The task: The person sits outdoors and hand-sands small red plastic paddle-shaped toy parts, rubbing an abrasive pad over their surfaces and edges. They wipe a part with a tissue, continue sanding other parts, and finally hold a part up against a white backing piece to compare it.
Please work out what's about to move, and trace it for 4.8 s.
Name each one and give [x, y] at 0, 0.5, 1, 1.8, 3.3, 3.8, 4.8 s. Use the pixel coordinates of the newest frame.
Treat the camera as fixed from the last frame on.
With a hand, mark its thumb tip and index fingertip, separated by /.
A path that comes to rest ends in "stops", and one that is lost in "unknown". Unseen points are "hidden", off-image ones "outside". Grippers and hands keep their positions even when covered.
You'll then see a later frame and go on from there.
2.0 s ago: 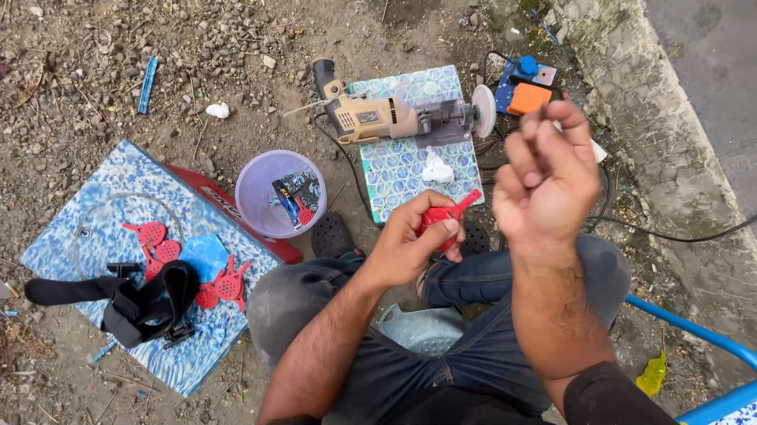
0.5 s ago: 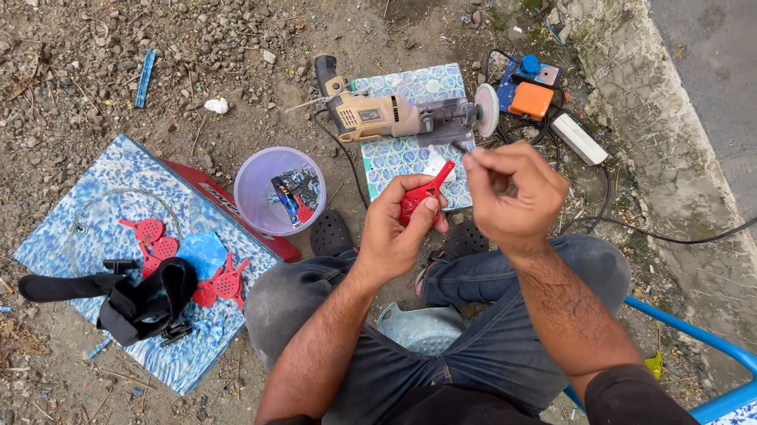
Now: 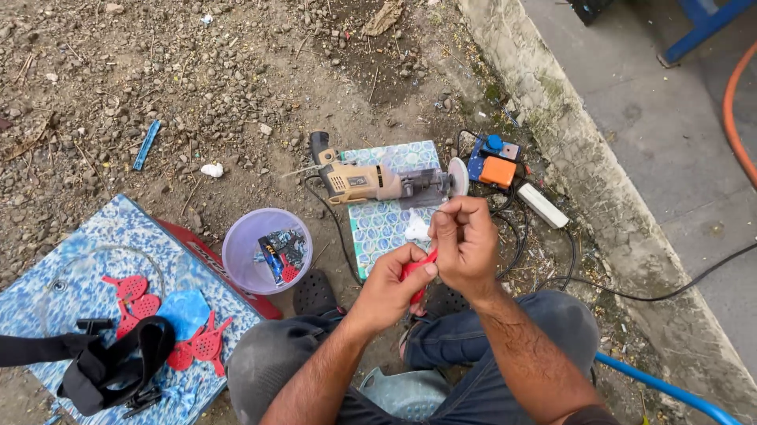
red plastic paddle-shaped part: [419, 272] [425, 236] [419, 232] [414, 232] [417, 249] [411, 252] [412, 258]
small flat dark abrasive strip: [466, 175] [480, 159] [451, 202] [442, 206] [446, 217] [432, 238] [431, 234]
left hand: [434, 268]/[429, 275] [444, 252]/[432, 227] [431, 248]/[430, 237] [417, 247]/[416, 249] [409, 268]/[418, 265] [433, 256]/[402, 258] [437, 266]/[421, 257]
right hand: [439, 215]/[448, 209] [482, 164]/[495, 162] [460, 203]/[475, 202] [448, 209]/[466, 209] [458, 220]/[462, 209] [446, 242]/[452, 230] [446, 238]/[453, 228]

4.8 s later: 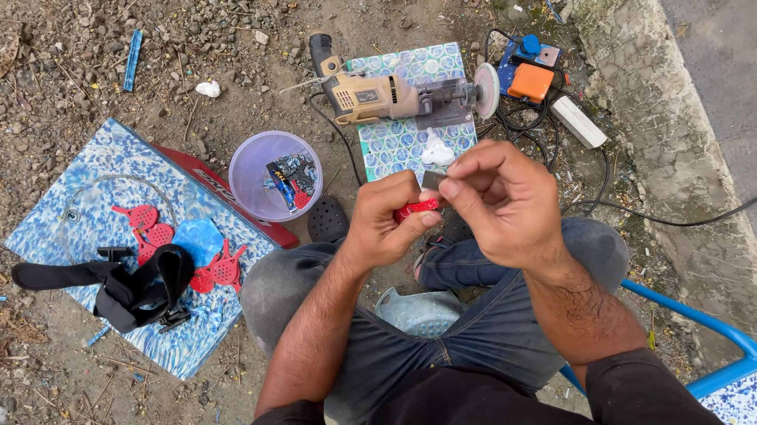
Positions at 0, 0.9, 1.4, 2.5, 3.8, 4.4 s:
red plastic paddle-shaped part: [414, 209] [427, 189] [428, 188] [425, 185] [422, 179] [408, 182]
small flat dark abrasive strip: [434, 182] [446, 171] [448, 173] [457, 153] [447, 147] [429, 164]
left hand: [440, 217]/[423, 208] [431, 184]/[422, 174] [432, 183]/[422, 173] [411, 182]/[419, 158] [420, 183]/[418, 156] [426, 179]/[420, 163]
right hand: [451, 185]/[458, 174] [456, 183]/[463, 172] [456, 185]/[465, 174] [469, 161]/[468, 154] [454, 150]/[469, 148] [439, 167]/[450, 162]

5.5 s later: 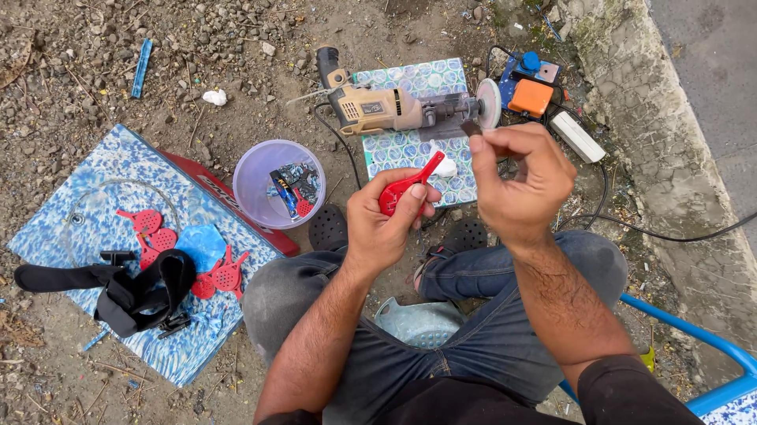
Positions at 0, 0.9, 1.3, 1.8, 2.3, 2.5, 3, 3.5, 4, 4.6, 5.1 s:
small flat dark abrasive strip: [472, 130] [438, 158] [427, 171] [424, 185] [426, 174] [421, 193] [442, 144] [418, 186] [419, 171] [414, 178] [410, 181]
left hand: [418, 189]/[423, 175] [401, 179]/[414, 175] [390, 173]/[411, 177] [388, 174]/[407, 173] [388, 173]/[411, 178] [384, 173]/[407, 178] [387, 170]/[407, 182] [384, 169]/[403, 186] stops
right hand: [477, 137]/[491, 135] [443, 160]/[457, 157] [436, 173]/[446, 168] [435, 188]/[445, 184] [436, 173]/[449, 168] [425, 195]/[441, 187] [446, 150]/[462, 147] [426, 190]/[433, 180] [426, 175]/[434, 166] [424, 183]/[426, 172] [421, 187]/[423, 177]

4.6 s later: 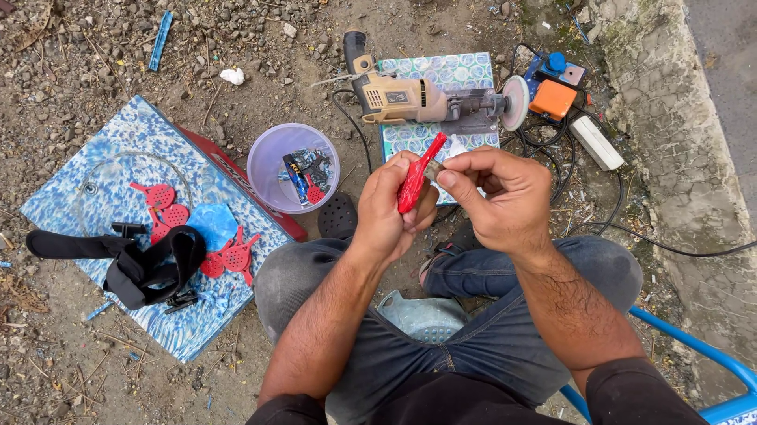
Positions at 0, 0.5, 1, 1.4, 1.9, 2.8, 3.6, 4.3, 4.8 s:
red plastic paddle-shaped part: [414, 181] [414, 181] [413, 183] [412, 183] [412, 180] [416, 183] [433, 177] [445, 177] [444, 170]
small flat dark abrasive strip: [434, 171] [430, 175] [431, 178] [430, 176] [421, 170] [425, 171] [520, 94] [510, 85] [513, 82]
left hand: [402, 158]/[417, 179] [401, 159]/[418, 179] [401, 161]/[419, 179] [402, 160]/[417, 181] [398, 158]/[418, 173] [404, 162]/[422, 178] [415, 163]/[426, 166] [431, 167]/[434, 161] [448, 177]/[452, 155]
right hand: [445, 177]/[447, 167] [441, 182]/[444, 171] [442, 183]/[445, 175] [442, 182]/[447, 173] [432, 175]/[443, 169] [431, 173]/[448, 170] [524, 101]/[534, 93] [485, 135]/[513, 84] [495, 132]/[524, 84]

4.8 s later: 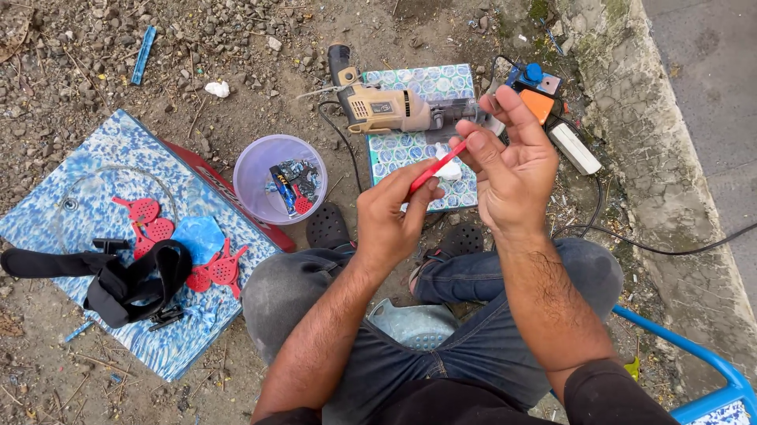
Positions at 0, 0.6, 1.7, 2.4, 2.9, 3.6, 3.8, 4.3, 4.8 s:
small flat dark abrasive strip: [491, 91] [493, 120] [477, 123] [490, 106] [485, 116] [489, 104] [523, 110] [452, 162] [477, 130]
left hand: [432, 182]/[435, 161] [417, 174]/[420, 152] [428, 183]/[424, 158] [431, 186]/[424, 162] [427, 183]/[409, 162] [427, 182]/[413, 177] [421, 183]/[411, 179] [422, 191]/[422, 181] [425, 190]/[421, 185]
right hand: [476, 138]/[501, 93] [494, 142]/[498, 133] [490, 132]/[497, 128] [499, 116]/[508, 115] [495, 133]/[491, 117] [460, 149]/[489, 105] [522, 133]/[525, 112] [462, 171]/[469, 161] [482, 140]/[492, 134]

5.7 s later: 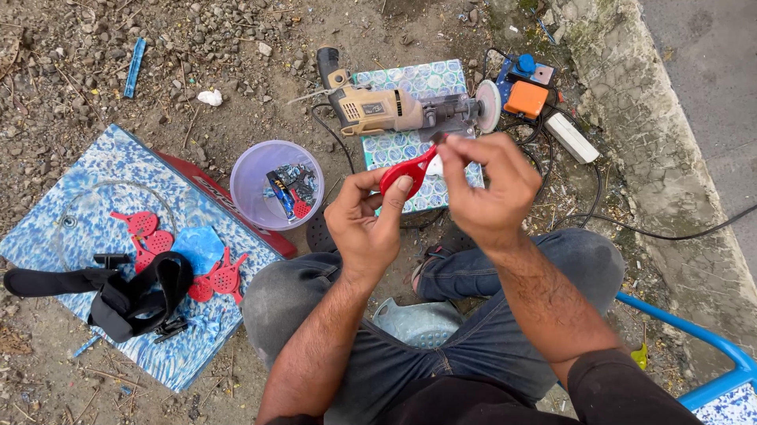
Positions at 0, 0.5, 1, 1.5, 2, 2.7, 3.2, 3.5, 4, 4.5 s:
small flat dark abrasive strip: [440, 139] [451, 138] [445, 140] [442, 143] [432, 151] [427, 150] [415, 156] [423, 152] [438, 126] [413, 162]
left hand: [402, 182]/[390, 172] [392, 178]/[385, 172] [389, 175]/[381, 171] [388, 177]/[380, 173] [386, 177]/[378, 173] [383, 178]/[375, 174] [383, 179]/[374, 174] [382, 178]/[375, 175] [384, 178]/[378, 173] [390, 180]/[377, 172]
right hand: [442, 145]/[455, 141] [457, 146]/[469, 142] [449, 146]/[459, 140] [448, 153]/[453, 143] [442, 159]/[447, 149] [436, 158]/[439, 149] [422, 163]/[433, 159] [428, 156]/[440, 153] [448, 133]/[455, 127] [426, 166]/[429, 164]

